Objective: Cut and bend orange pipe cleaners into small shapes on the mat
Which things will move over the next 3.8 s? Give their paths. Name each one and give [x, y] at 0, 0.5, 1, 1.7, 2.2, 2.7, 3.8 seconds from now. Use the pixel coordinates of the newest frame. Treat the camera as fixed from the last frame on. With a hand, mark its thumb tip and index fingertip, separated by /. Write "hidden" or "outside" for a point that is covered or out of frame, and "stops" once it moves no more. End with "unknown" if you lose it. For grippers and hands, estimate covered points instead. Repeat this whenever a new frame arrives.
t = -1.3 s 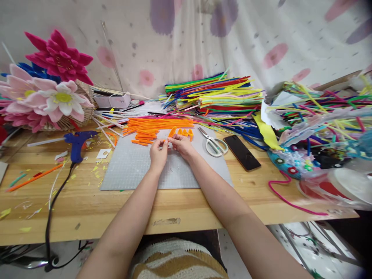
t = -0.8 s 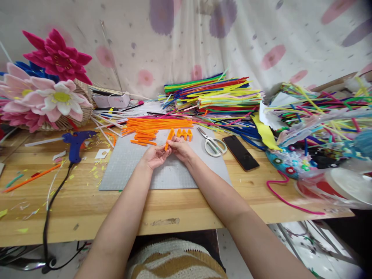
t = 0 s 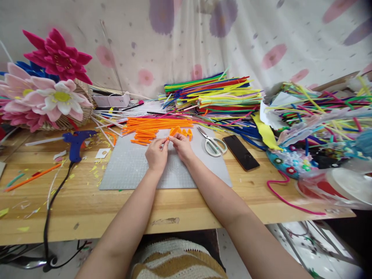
left hand: [169, 141]/[169, 140] [174, 145]/[172, 145] [171, 145]/[169, 146] [173, 145]/[171, 146] [172, 144]/[172, 144] [172, 145]/[172, 146] [172, 146]/[172, 148]

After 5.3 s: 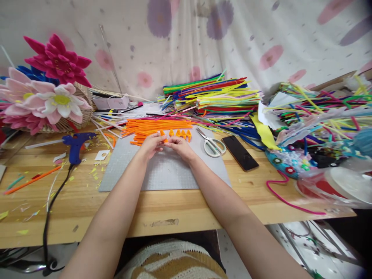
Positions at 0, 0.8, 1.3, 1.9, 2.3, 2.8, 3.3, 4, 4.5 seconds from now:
orange pipe cleaner petal: [163, 136] [165, 135] [165, 136] [164, 137] [163, 142] [171, 150] [161, 142] [165, 139] [165, 139]
left hand: [169, 136]/[164, 139] [172, 131]/[166, 135] [172, 133]/[167, 136] [173, 136]/[166, 140] [162, 141]/[162, 143] [167, 149]/[165, 154] [162, 143]/[160, 142] [164, 142]/[164, 139] [164, 142]/[164, 140]
right hand: [165, 143]/[167, 146] [168, 140]/[171, 143] [167, 140]/[169, 144] [165, 142]/[168, 147] [164, 144]/[167, 150] [168, 141]/[178, 149] [162, 145]/[164, 148] stops

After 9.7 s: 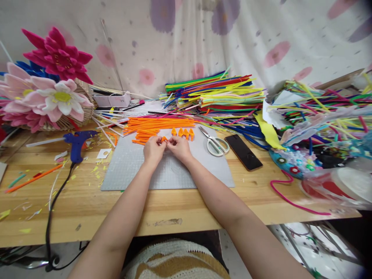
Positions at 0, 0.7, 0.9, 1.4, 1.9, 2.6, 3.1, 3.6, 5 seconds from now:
left hand: [164, 142]/[164, 142] [166, 136]/[163, 141] [166, 135]/[164, 140] [172, 133]/[168, 140] [168, 138]/[170, 137] [168, 137]/[169, 136] [170, 139]/[166, 141] [172, 137]/[167, 140] [171, 134]/[167, 137]

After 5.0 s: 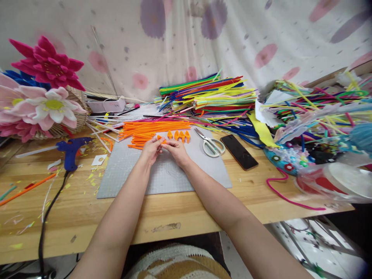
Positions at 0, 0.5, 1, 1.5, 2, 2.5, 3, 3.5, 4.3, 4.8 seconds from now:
orange pipe cleaner petal: [162, 140] [160, 144] [171, 138] [171, 137] [166, 143] [163, 143] [159, 142] [157, 144] [156, 144] [158, 141]
left hand: [167, 138]/[163, 141] [159, 137]/[156, 143] [167, 138]/[164, 146] [168, 138]/[165, 145] [164, 136]/[163, 145] [162, 139]/[157, 145] [159, 138]/[158, 140] [159, 138]/[160, 141] [159, 137]/[161, 144] [158, 137]/[159, 144]
right hand: [162, 145]/[162, 148] [161, 148]/[163, 151] [165, 137]/[169, 135] [164, 137]/[166, 136] [162, 137]/[165, 142] [163, 136]/[165, 142] [159, 142]/[160, 145] [156, 147]/[157, 150] [156, 151]/[159, 154] [158, 149]/[160, 150]

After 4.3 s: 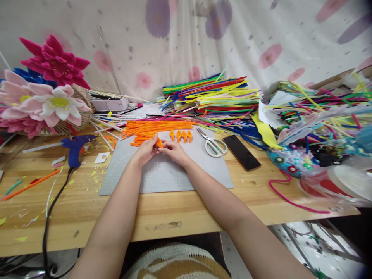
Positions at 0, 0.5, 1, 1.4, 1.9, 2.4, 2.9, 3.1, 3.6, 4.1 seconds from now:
orange pipe cleaner petal: [159, 143] [160, 140] [161, 140] [162, 138] [164, 134] [163, 132] [163, 132] [164, 134] [165, 135] [167, 136]
left hand: [162, 136]/[163, 143] [161, 136]/[162, 143] [165, 143]/[162, 143] [165, 139]/[164, 141] [169, 139]/[169, 139] [166, 135]/[165, 135] [165, 133]/[159, 128] [165, 134]/[159, 130] [170, 138]/[159, 129] [172, 141]/[162, 130]
right hand: [158, 150]/[161, 153] [160, 147]/[162, 149] [163, 146]/[164, 149] [162, 144]/[164, 147] [166, 142]/[163, 144] [175, 138]/[171, 132] [202, 130]/[199, 125] [198, 131]/[195, 127] [193, 131]/[195, 128] [193, 132]/[195, 129]

